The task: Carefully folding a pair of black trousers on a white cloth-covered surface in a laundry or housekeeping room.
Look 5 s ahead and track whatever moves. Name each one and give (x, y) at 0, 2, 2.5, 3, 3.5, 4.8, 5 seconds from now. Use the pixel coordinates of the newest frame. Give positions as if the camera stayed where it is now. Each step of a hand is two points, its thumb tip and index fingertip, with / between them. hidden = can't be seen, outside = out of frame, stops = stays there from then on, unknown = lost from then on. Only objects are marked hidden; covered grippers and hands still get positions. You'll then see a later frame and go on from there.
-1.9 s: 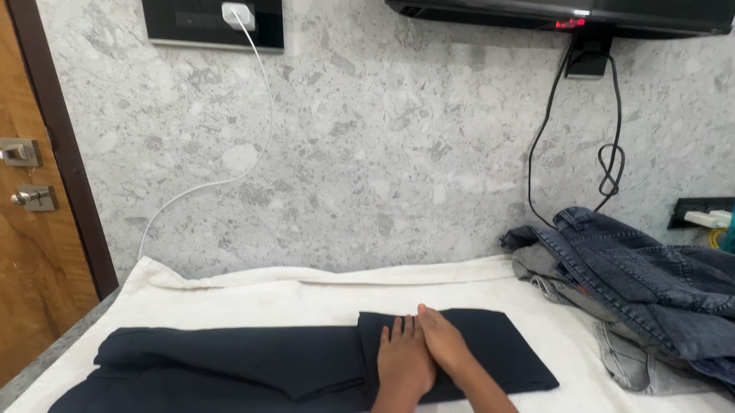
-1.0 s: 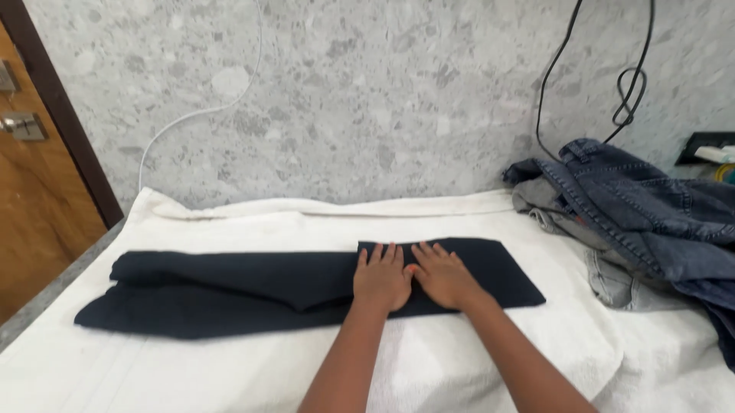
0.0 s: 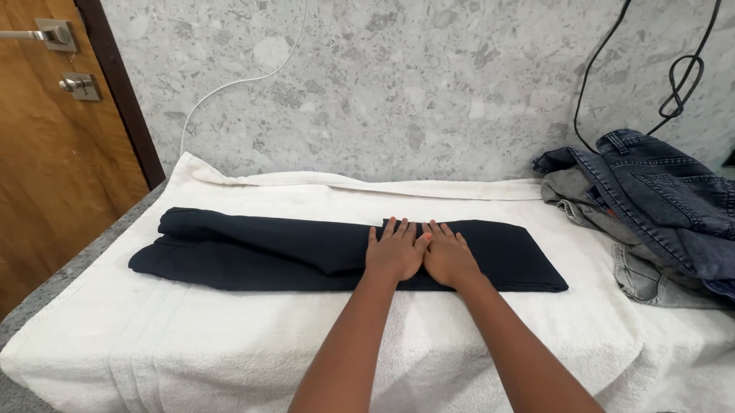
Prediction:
black trousers: (345, 254) (345, 254) (345, 254) (345, 254) (345, 254) (359, 265) (357, 264)
left hand: (427, 235)/(414, 220) (358, 325)/(317, 204) (434, 251)/(423, 234) (412, 252)/(400, 231) (425, 246)/(415, 225) (390, 248)/(390, 240) (400, 248)/(393, 241)
right hand: (422, 246)/(425, 227) (588, 296)/(591, 220) (435, 251)/(440, 232) (457, 252)/(477, 235) (428, 245)/(433, 227) (416, 285)/(417, 278) (414, 292)/(415, 285)

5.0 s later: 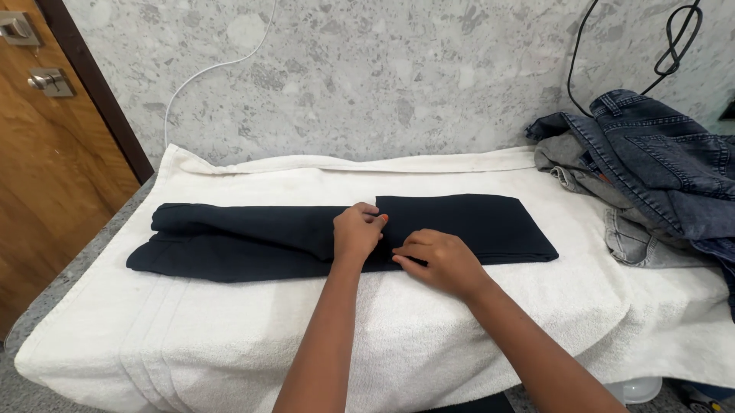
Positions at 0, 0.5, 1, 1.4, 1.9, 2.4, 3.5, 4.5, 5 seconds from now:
left hand: (384, 219)/(377, 212) (412, 227)/(406, 210) (402, 231)/(392, 211) (417, 244)/(416, 219) (397, 236)/(390, 215) (440, 204)/(429, 189) (420, 210)/(406, 194) (411, 216)/(397, 199) (381, 216)/(363, 201)
right hand: (397, 261)/(399, 254) (412, 245)/(417, 223) (488, 248)/(496, 228) (431, 233)/(430, 208) (462, 227)/(478, 203) (433, 218)/(433, 194) (436, 209)/(444, 194) (437, 211)/(449, 196) (459, 209)/(471, 197)

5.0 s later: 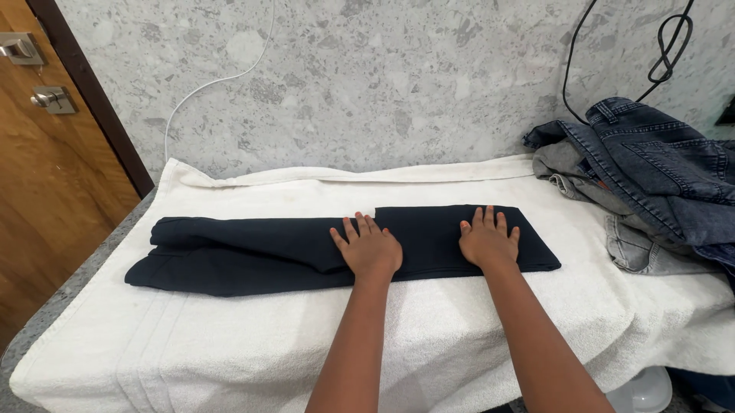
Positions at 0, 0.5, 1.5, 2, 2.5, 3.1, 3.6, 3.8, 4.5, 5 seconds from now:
left hand: (384, 231)/(364, 215) (397, 231)/(372, 204) (388, 230)/(368, 214) (425, 243)/(412, 221) (396, 241)/(382, 222) (421, 246)/(402, 219) (403, 223)/(386, 218) (397, 219)/(392, 215) (410, 231)/(399, 228) (448, 236)/(427, 226)
right hand: (466, 222)/(479, 208) (453, 213)/(474, 185) (478, 217)/(501, 204) (432, 236)/(445, 216) (462, 229)/(479, 211) (414, 238)/(411, 217) (439, 259)/(420, 264) (463, 217)/(452, 221) (435, 251)/(429, 274) (457, 222)/(445, 233)

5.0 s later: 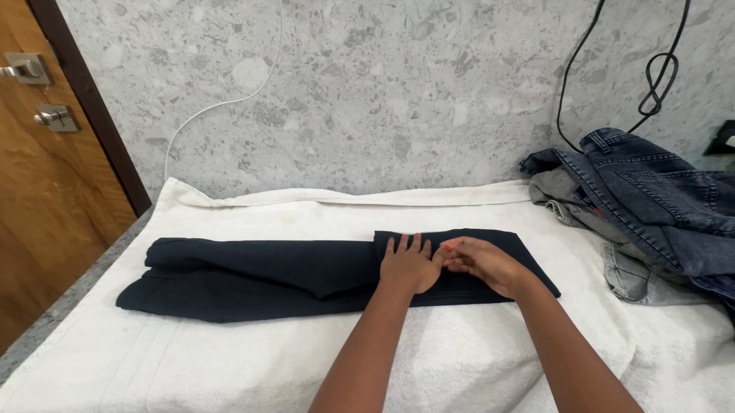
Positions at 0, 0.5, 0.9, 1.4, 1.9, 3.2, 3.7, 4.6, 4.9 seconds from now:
left hand: (446, 250)/(426, 240) (427, 237)/(395, 219) (406, 216)/(417, 220) (416, 223)/(424, 222) (417, 227)/(425, 229) (423, 231)/(430, 232) (423, 230)/(431, 231) (428, 232)/(434, 232) (455, 268)/(442, 246)
right hand: (455, 237)/(443, 247) (502, 230)/(492, 230) (483, 228)/(463, 235) (487, 223)/(458, 232) (496, 249)/(505, 239) (517, 263)/(521, 257) (491, 255)/(492, 240) (470, 241)/(504, 208) (482, 228)/(462, 237)

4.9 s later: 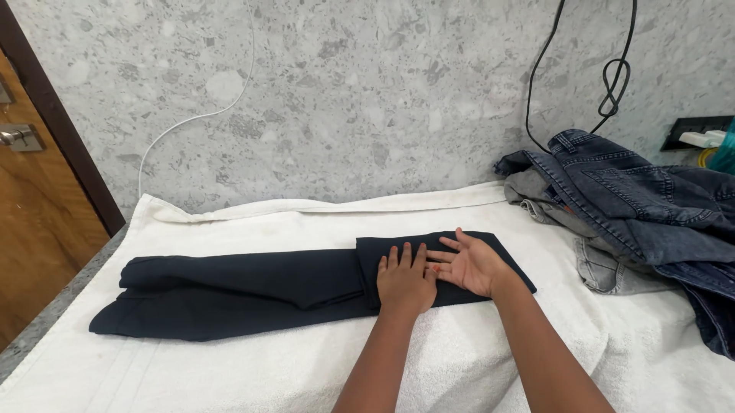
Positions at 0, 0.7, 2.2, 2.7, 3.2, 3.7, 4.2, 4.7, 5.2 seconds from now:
left hand: (432, 268)/(420, 246) (414, 261)/(400, 240) (402, 268)/(385, 248) (370, 259)/(346, 244) (407, 253)/(391, 237) (372, 258)/(357, 237) (399, 266)/(385, 246) (365, 263)/(348, 245) (419, 246)/(400, 224)
right hand: (457, 227)/(438, 237) (419, 252)/(424, 233) (415, 259)/(430, 238) (453, 245)/(470, 232) (421, 249)/(424, 233) (465, 241)/(480, 228) (408, 262)/(415, 241) (429, 255)/(443, 234) (404, 273)/(401, 244)

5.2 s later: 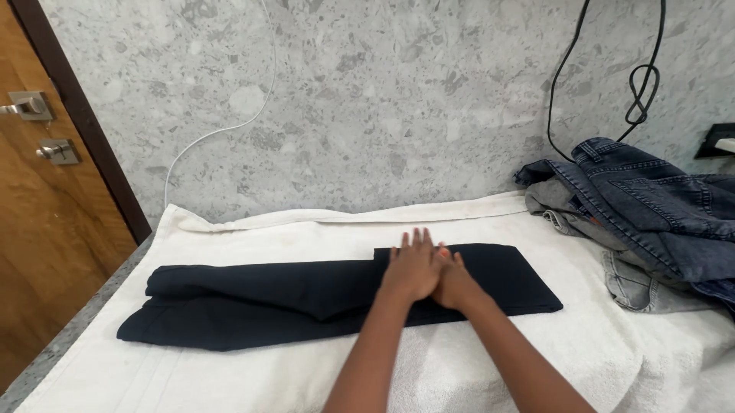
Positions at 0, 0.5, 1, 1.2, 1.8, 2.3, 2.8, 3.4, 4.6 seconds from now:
left hand: (440, 255)/(420, 232) (417, 263)/(405, 245) (391, 255)/(378, 219) (426, 265)/(418, 242) (417, 267)/(403, 247) (414, 268)/(401, 248) (417, 270)/(403, 251) (416, 271)/(402, 253) (402, 260)/(384, 240)
right hand: (425, 282)/(421, 253) (448, 255)/(455, 239) (474, 250)/(481, 233) (445, 272)/(442, 253) (446, 275)/(446, 266) (447, 257)/(450, 257) (435, 265)/(437, 263) (515, 216)/(521, 219) (494, 246)/(512, 232)

